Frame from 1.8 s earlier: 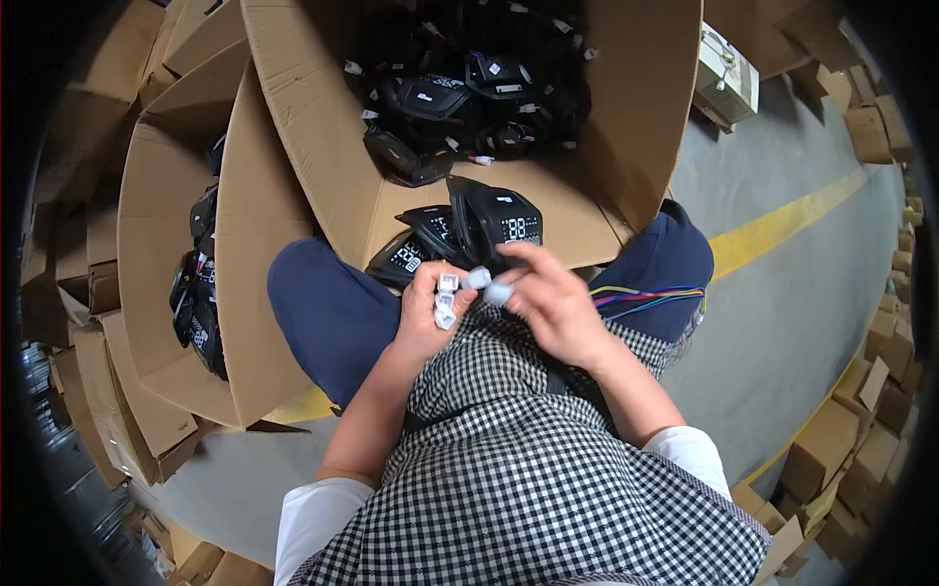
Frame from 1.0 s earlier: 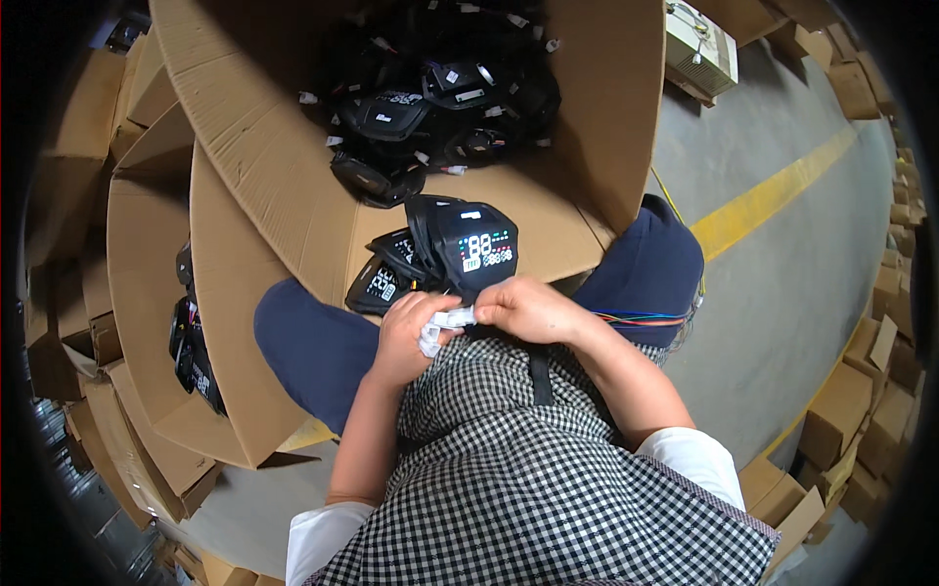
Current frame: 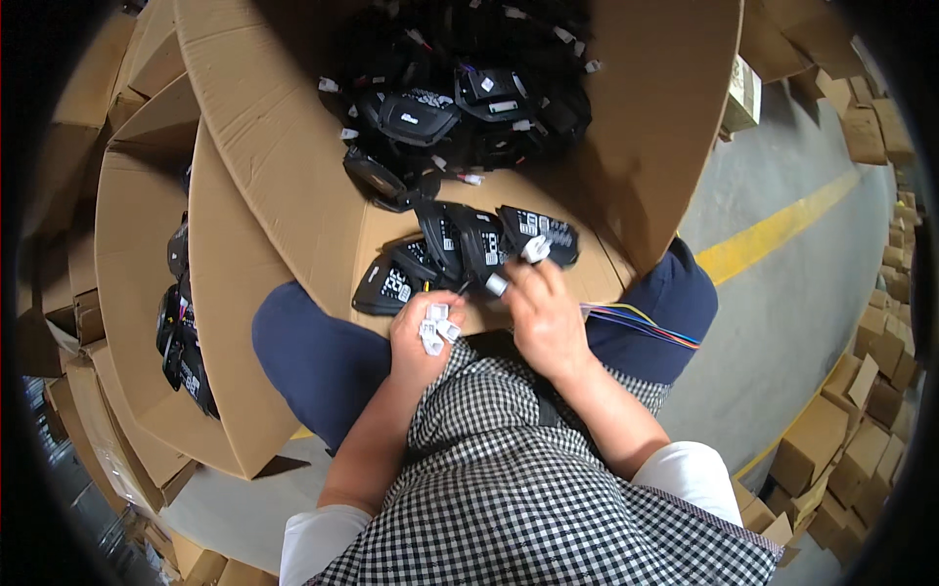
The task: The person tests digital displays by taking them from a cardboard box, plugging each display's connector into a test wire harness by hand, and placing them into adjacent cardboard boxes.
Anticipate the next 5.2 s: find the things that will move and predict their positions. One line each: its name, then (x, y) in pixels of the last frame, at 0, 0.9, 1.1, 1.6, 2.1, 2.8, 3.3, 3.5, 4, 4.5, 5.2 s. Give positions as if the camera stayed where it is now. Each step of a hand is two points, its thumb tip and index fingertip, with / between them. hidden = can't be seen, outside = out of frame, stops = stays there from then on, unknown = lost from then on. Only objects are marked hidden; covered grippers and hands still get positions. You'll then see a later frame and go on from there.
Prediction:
test wire harness with white plug: (497, 284) (512, 340) (506, 320) (528, 343) (508, 353) (534, 348) (533, 319) (528, 256) (514, 256) (507, 236) (542, 240)
bunch of black digital displays: (433, 256) (429, 264) (431, 268) (436, 267) (430, 268) (270, 298) (175, 299) (175, 299) hidden hidden hidden
black digital display: (538, 234) (530, 267) (531, 268) (535, 268) (526, 265) (248, 211) hidden hidden hidden hidden hidden
left hand: (458, 314)/(449, 301) (469, 338)/(479, 322) (480, 348)/(495, 320) (487, 350)/(489, 337) (484, 346)/(483, 331) (116, 370)/(104, 345) (155, 286)/(118, 279) (276, 162)/(244, 118) (425, 2)/outside (426, 30)/(435, 7) (505, 271)/(500, 249)
right hand: (513, 306)/(506, 285) (518, 351)/(512, 341) (514, 325)/(498, 334) (536, 354)/(525, 365) (509, 353)/(510, 374) (542, 361)/(535, 369) (541, 332)/(537, 331) (539, 269)/(537, 277) (523, 267)/(523, 269) (515, 243)/(523, 251) (548, 250)/(547, 254)

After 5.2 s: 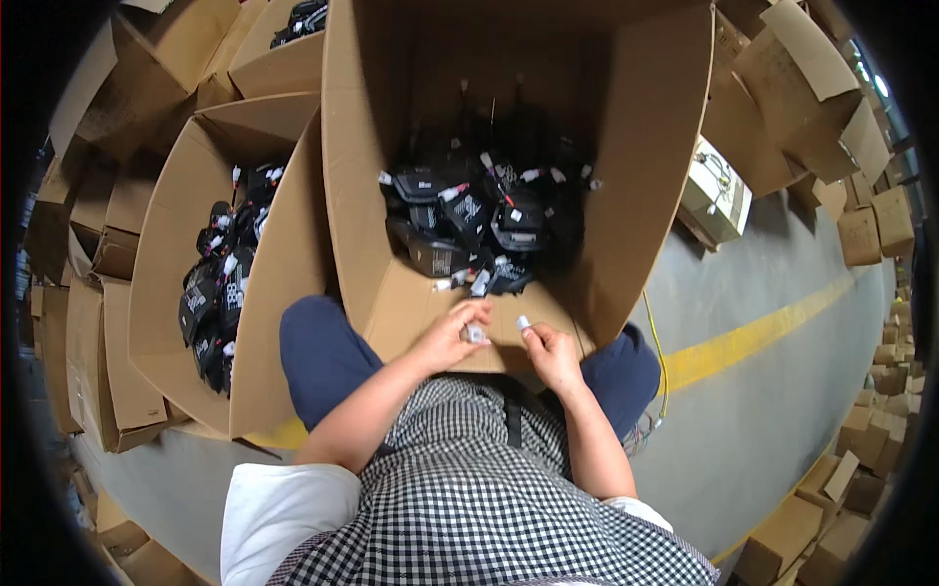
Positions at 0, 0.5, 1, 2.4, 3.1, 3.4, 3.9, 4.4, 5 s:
test wire harness with white plug: (522, 324) (511, 370) (462, 402) (460, 302) (447, 378) (463, 365) (463, 397) (478, 294) (535, 340)
black digital display: (477, 281) (463, 337) (426, 349) (397, 325) (420, 322) (418, 322) (411, 323) (411, 313) (402, 315)
black digital display: (509, 278) (509, 278) (509, 278) (509, 283) (478, 342) (472, 344) (469, 345) (465, 335) (460, 336)
black digital display: hidden hidden hidden hidden hidden hidden hidden (494, 269) (538, 294)
left hand: (488, 341)/(488, 323) (442, 351)/(454, 334) (445, 401)/(456, 386) (419, 363)/(418, 360) (437, 364)/(449, 344) (451, 381)/(451, 365) (456, 405)/(461, 388) (454, 384)/(453, 375) (447, 371)/(448, 364)
right hand: (525, 332)/(524, 336) (512, 381)/(509, 385) (483, 410)/(486, 411) (468, 306)/(471, 295) (452, 386)/(454, 381) (469, 374)/(480, 382) (469, 396)/(472, 408) (484, 293)/(487, 291) (537, 345)/(526, 347)

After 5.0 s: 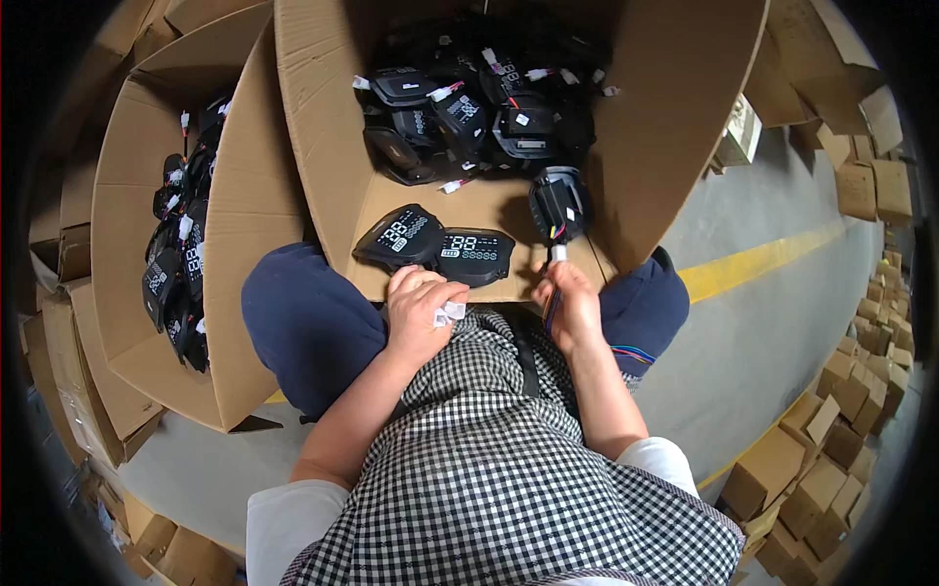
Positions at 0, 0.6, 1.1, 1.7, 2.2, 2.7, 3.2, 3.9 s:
test wire harness with white plug: (558, 255) (563, 284) (522, 362) (535, 337) (506, 335) (522, 105) (516, 179) (491, 331)
black digital display: (401, 237) (402, 256) (418, 267) (421, 269) (413, 262) (397, 216) (393, 207) (415, 249)
black digital display: (474, 255) (491, 282) (503, 286) (511, 291) (505, 275) (471, 182) (455, 167) (478, 271)
black digital display: (559, 202) (555, 210) (560, 278) (553, 297) (545, 293) (496, 223) (470, 192) (477, 253)
black digital display: hidden hidden hidden hidden hidden (516, 132) (520, 159) (513, 256)
left hand: (462, 298)/(463, 291) (468, 307)/(479, 288) (484, 341)/(521, 333) (508, 339)/(510, 324) (493, 340)/(500, 321) (475, 251)/(458, 237) (464, 228)/(457, 215) (484, 323)/(483, 305)
right hand: (561, 260)/(548, 263) (565, 291)/(547, 298) (527, 367)/(515, 376) (544, 344)/(548, 350) (515, 343)/(513, 343) (527, 108)/(527, 109) (523, 198)/(520, 190) (499, 342)/(501, 332)

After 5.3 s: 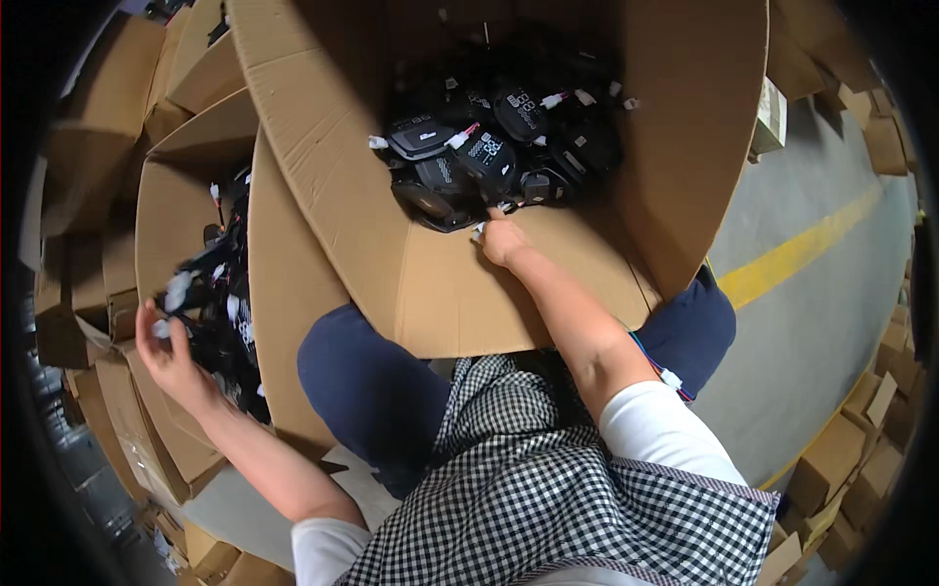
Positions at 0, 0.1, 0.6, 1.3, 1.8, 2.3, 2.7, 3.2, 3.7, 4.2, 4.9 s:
test wire harness with white plug: (478, 234) (477, 232) (521, 293) (579, 344) (550, 357) (566, 341) (518, 371) (511, 393) (538, 210) (529, 225) (526, 361)
black digital display: (540, 188) (536, 186) (493, 240) (458, 318) (494, 296) (501, 304) (460, 320) (463, 320) (436, 277) (439, 269) (454, 283)
black digital display: hidden hidden hidden hidden (492, 197) (492, 197) (492, 197) (492, 197) (492, 197) (504, 202) (507, 266)
left hand: (156, 328)/(137, 320) (202, 342)/(169, 330) (503, 322)/(486, 287) (434, 302)/(437, 289) (528, 355)/(523, 346) (432, 308)/(423, 301) (489, 378)/(484, 369) (499, 391)/(493, 380) (471, 291)/(462, 292) (483, 289)/(479, 283) (525, 341)/(537, 318)
right hand: (484, 238)/(488, 231) (483, 236)/(487, 233) (523, 302)/(512, 300) (582, 356)/(574, 360) (557, 363)/(553, 380) (572, 346)/(562, 359) (525, 376)/(522, 394) (513, 394)/(526, 410) (543, 213)/(545, 216) (529, 223)/(532, 222) (546, 370)/(548, 357)

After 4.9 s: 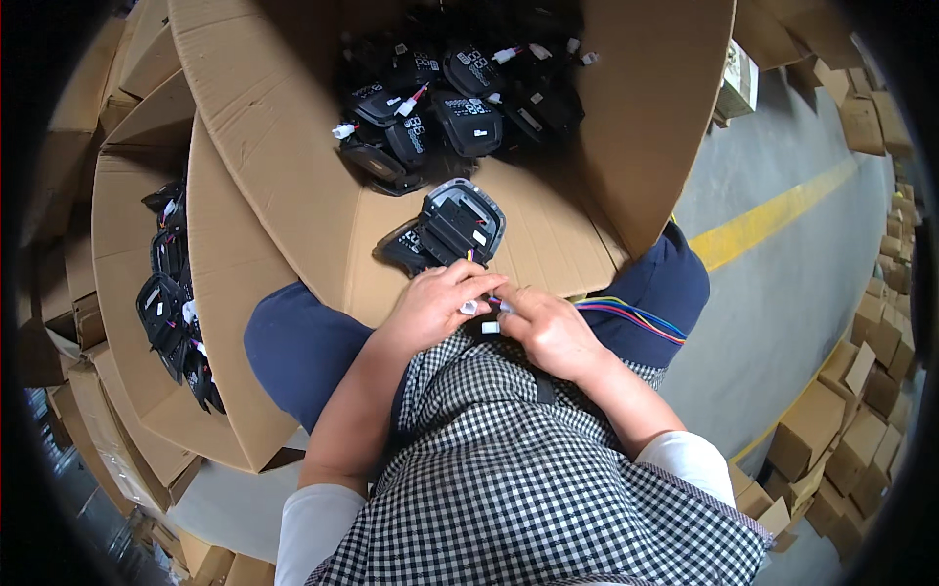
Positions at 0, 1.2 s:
test wire harness with white plug: (490, 327) (543, 331)
black digital display: (409, 246) (434, 261)
black digital display: (462, 221) (520, 268)
left hand: (487, 305)/(499, 281) (517, 325)/(514, 309)
right hand: (511, 335)/(513, 321) (546, 339)/(546, 350)

